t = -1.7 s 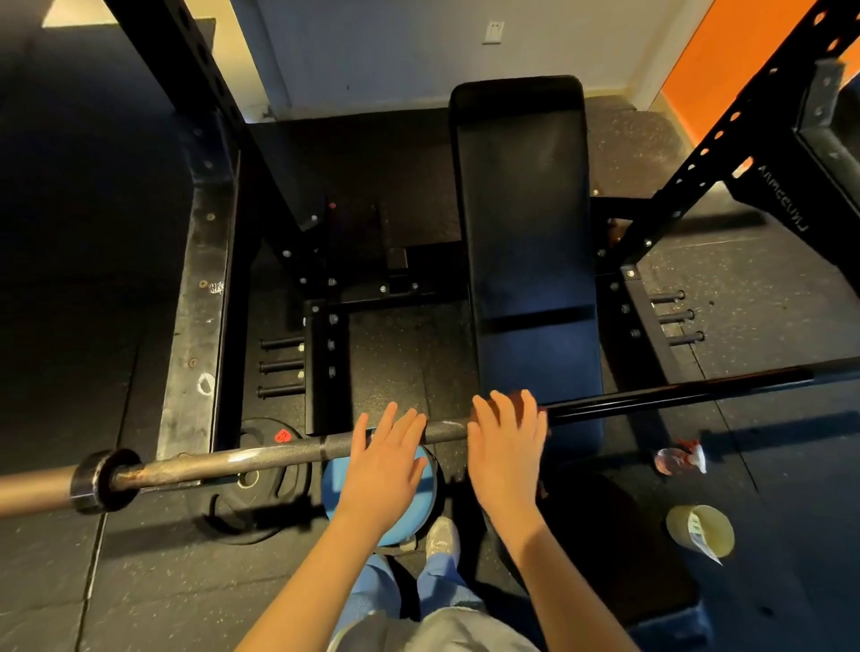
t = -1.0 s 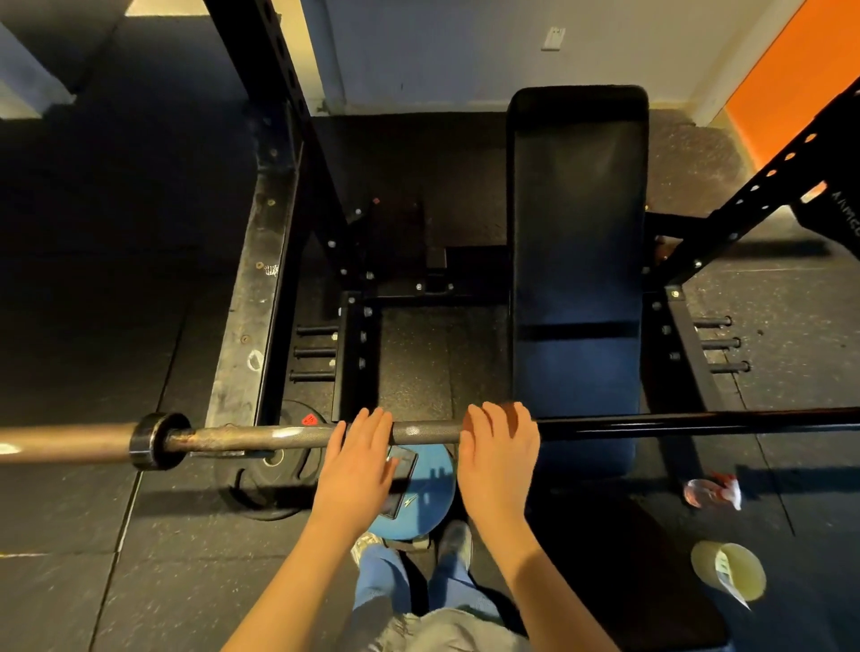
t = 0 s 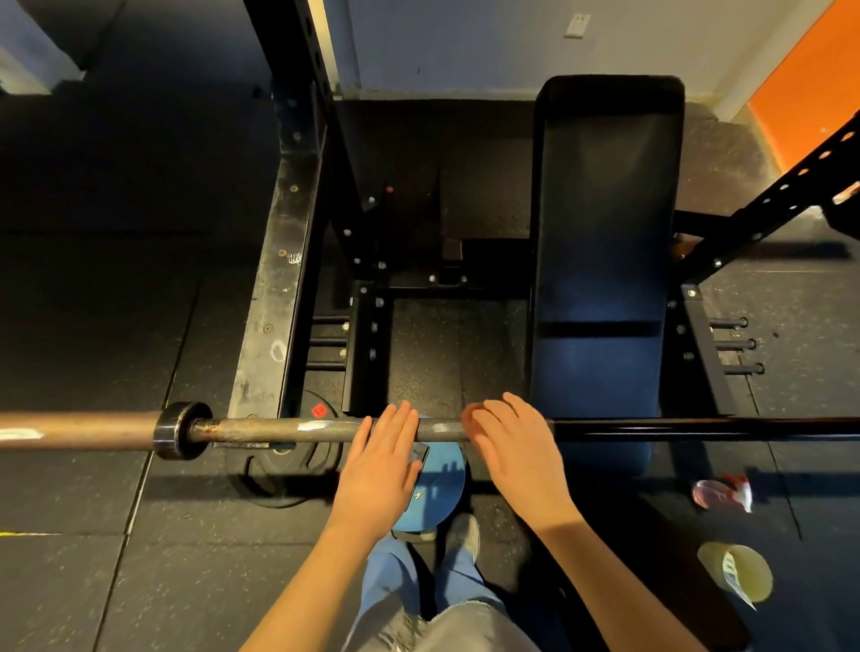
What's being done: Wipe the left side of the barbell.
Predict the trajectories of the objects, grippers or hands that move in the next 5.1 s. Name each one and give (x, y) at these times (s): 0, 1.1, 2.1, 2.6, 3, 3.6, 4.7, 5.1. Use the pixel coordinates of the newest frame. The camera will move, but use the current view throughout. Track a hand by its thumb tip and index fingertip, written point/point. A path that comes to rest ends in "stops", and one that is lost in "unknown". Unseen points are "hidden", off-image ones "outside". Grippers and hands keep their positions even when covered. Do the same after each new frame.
reddish-brown cloth: (476, 421) (456, 430) (466, 419) (430, 448) (435, 447) (431, 454) (444, 455) (462, 444)
left hand: (416, 458)/(409, 414) (413, 458)/(407, 416) (407, 462)/(406, 421) (407, 473)/(406, 420) (407, 467)/(406, 418) (406, 470)/(405, 420) (411, 459)/(405, 423) (413, 459)/(404, 426)
right hand: (485, 441)/(481, 426) (458, 453)/(453, 423) (460, 437)/(458, 425) (430, 420)/(425, 426) (442, 422)/(433, 432) (442, 415)/(435, 419) (443, 420)/(440, 418) (448, 452)/(454, 438)

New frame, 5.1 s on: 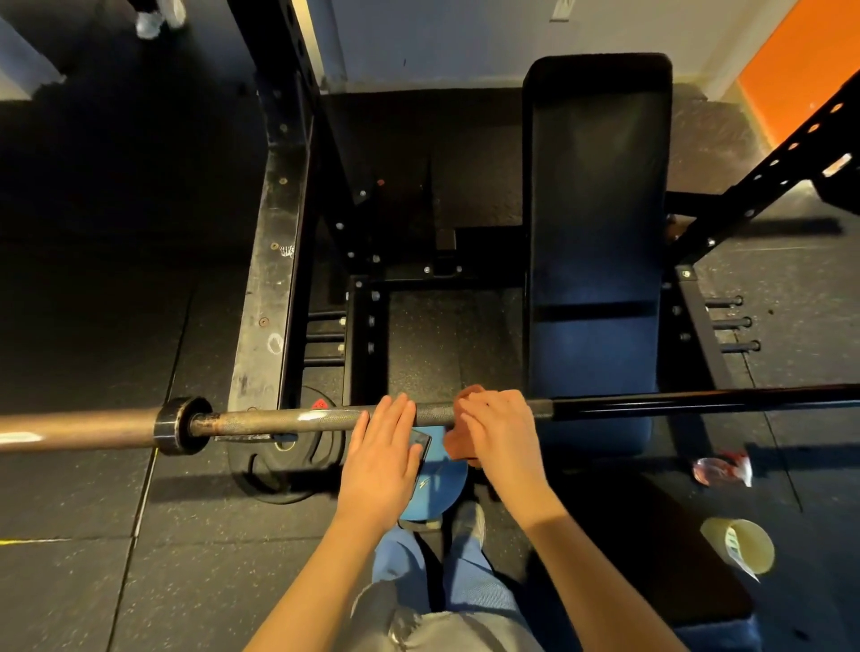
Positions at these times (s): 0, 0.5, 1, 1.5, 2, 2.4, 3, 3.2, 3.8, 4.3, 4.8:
reddish-brown cloth: (462, 428) (490, 419) (496, 412) (494, 406) (515, 421) (530, 410) (481, 420) (499, 411) (480, 430) (483, 416) (431, 420)
left hand: (414, 444)/(404, 413) (417, 440)/(407, 418) (435, 430)/(431, 390) (435, 437)/(426, 405) (433, 438)/(424, 406) (434, 439)/(424, 406) (435, 440)/(424, 409) (437, 438)/(425, 407) (426, 432)/(423, 393) (414, 434)/(408, 411) (407, 438)/(403, 413)
right hand: (449, 436)/(454, 422) (498, 394)/(510, 389) (500, 409)/(502, 399) (483, 416)/(483, 415) (519, 392)/(508, 409) (539, 396)/(527, 421) (474, 419)/(478, 425) (498, 408)/(492, 410) (492, 413)/(494, 427) (495, 398)/(484, 413) (432, 393)/(432, 406)

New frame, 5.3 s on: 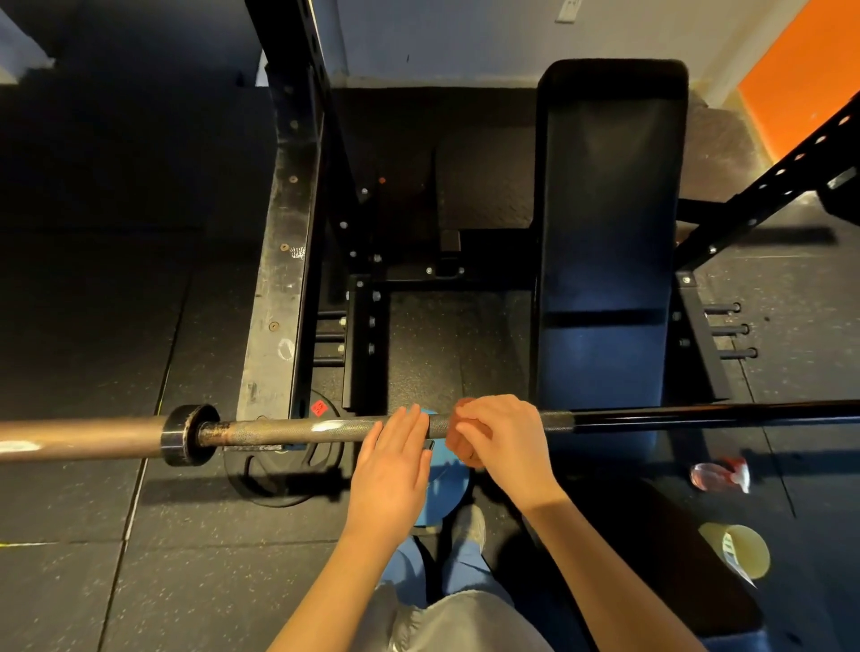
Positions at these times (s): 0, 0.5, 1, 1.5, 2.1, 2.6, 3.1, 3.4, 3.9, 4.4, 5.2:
reddish-brown cloth: (461, 434) (479, 425) (485, 423) (537, 419) (512, 434) (531, 416) (566, 456) (517, 415) (542, 456) (448, 432) (451, 446)
left hand: (424, 450)/(419, 426) (426, 449)/(420, 424) (437, 446)/(420, 426) (443, 446)/(430, 417) (445, 436)/(434, 395) (446, 434)/(436, 397) (443, 453)/(428, 435) (443, 438)/(437, 394) (424, 462)/(419, 425) (416, 463)/(415, 416) (419, 441)/(416, 396)
right hand: (463, 421)/(456, 433) (493, 408)/(506, 407) (492, 430)/(484, 427) (539, 409)/(548, 384) (515, 447)/(518, 422) (536, 421)/(529, 412) (489, 421)/(488, 420) (526, 419)/(522, 413) (464, 424)/(463, 415) (458, 436)/(453, 411) (453, 423)/(449, 416)

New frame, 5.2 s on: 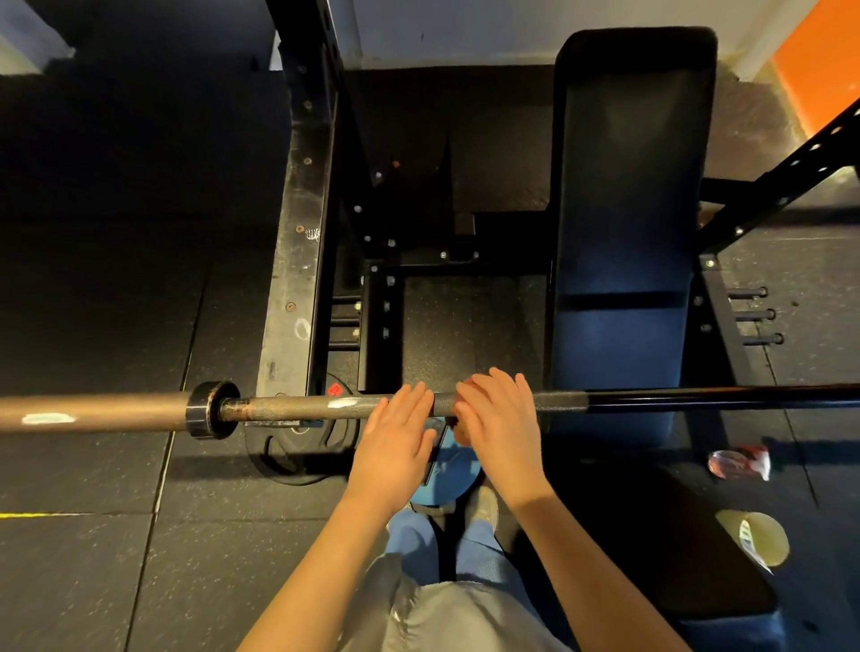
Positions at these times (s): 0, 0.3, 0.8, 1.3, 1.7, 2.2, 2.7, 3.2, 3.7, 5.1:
reddish-brown cloth: (462, 423) (537, 429) (490, 422) (544, 397) (524, 396) (477, 408) (447, 401) (393, 405) (358, 406) (353, 398)
left hand: (431, 418)/(428, 375) (433, 419)/(428, 374) (453, 414)/(446, 371) (452, 416)/(447, 372) (451, 425)/(444, 396) (441, 429)/(437, 401) (370, 417)/(363, 386) (316, 423)/(307, 390) (306, 427)/(287, 386) (297, 426)/(292, 390)
right hand: (465, 401)/(461, 395) (471, 397)/(470, 391) (494, 419)/(499, 410) (548, 398)/(547, 401) (529, 394)/(525, 403) (486, 405)/(485, 417) (453, 405)/(456, 416) (401, 422)/(401, 407) (362, 415)/(363, 398) (352, 418)/(345, 409)

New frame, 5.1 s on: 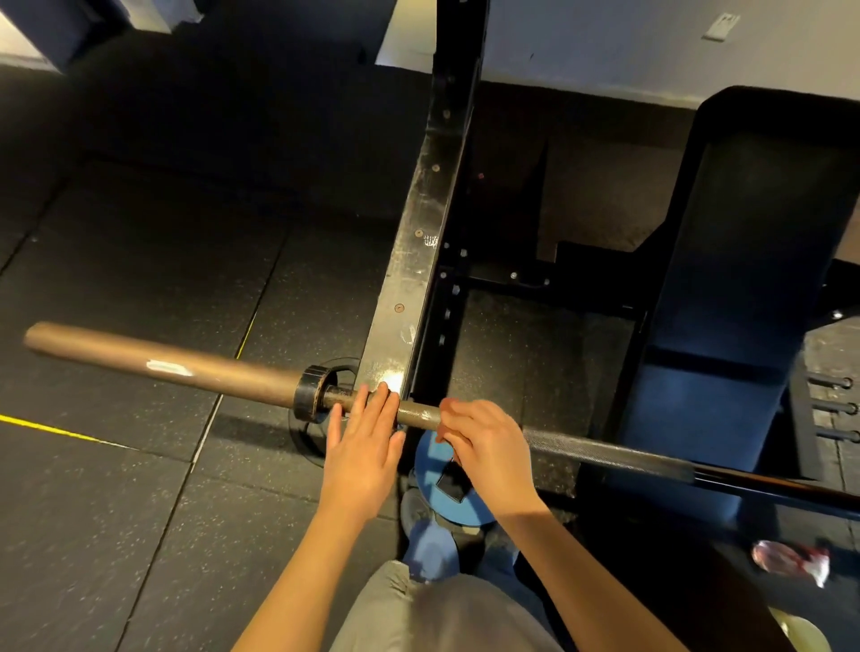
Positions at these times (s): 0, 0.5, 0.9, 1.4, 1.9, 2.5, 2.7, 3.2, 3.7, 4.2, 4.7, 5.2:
reddish-brown cloth: (450, 413) (432, 415) (431, 412) (445, 420) (460, 427) (440, 418) (465, 423) (525, 449) (436, 418) (440, 410) (460, 419) (519, 448)
left hand: (397, 429)/(390, 390) (390, 430)/(381, 387) (388, 429)/(382, 386) (392, 431)/(381, 387) (396, 420)/(383, 380) (399, 431)/(385, 386) (397, 427)/(387, 388) (395, 429)/(386, 397) (390, 428)/(387, 402) (385, 432)/(385, 387) (388, 435)/(383, 385) (400, 407)/(387, 362)
right hand: (447, 432)/(440, 422) (426, 413)/(427, 414) (430, 408)/(430, 410) (431, 397)/(447, 403) (472, 426)/(480, 422) (455, 435)/(452, 409) (476, 444)/(474, 417) (453, 419)/(447, 421) (445, 429)/(439, 395) (448, 428)/(439, 410) (462, 430)/(460, 414) (456, 417)/(457, 409)

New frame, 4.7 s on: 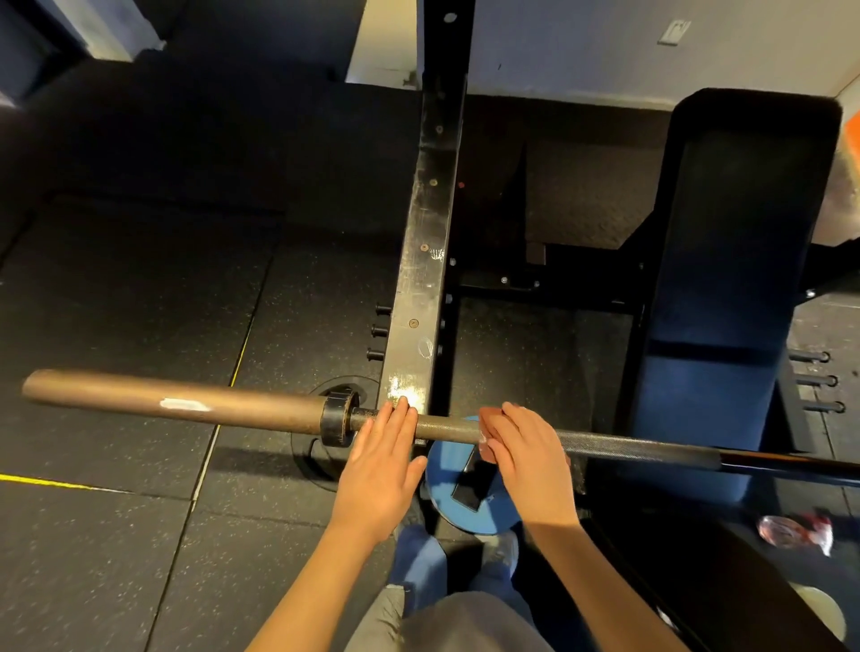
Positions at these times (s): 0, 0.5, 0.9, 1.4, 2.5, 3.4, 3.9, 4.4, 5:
reddish-brown cloth: (489, 429) (550, 452) (548, 444) (467, 402) (499, 369) (471, 357) (440, 355) (448, 354) (458, 352)
steel barbell: (564, 441) (564, 441) (553, 421) (550, 403) (562, 380) (547, 365) stops
left hand: (422, 453)/(409, 403) (430, 423)/(412, 379) (432, 409)/(415, 360) (434, 376)/(419, 334) (426, 351)/(409, 313) (404, 332)/(389, 313) (402, 330)/(395, 315) (399, 331)/(392, 312) (399, 336)/(391, 325)
right hand: (493, 440)/(488, 424) (484, 428)/(483, 420) (485, 419)/(487, 407) (480, 405)/(472, 390) (508, 373)/(503, 368) (481, 356)/(476, 349) (444, 360)/(443, 345) (443, 348)/(442, 358) (461, 352)/(455, 350)

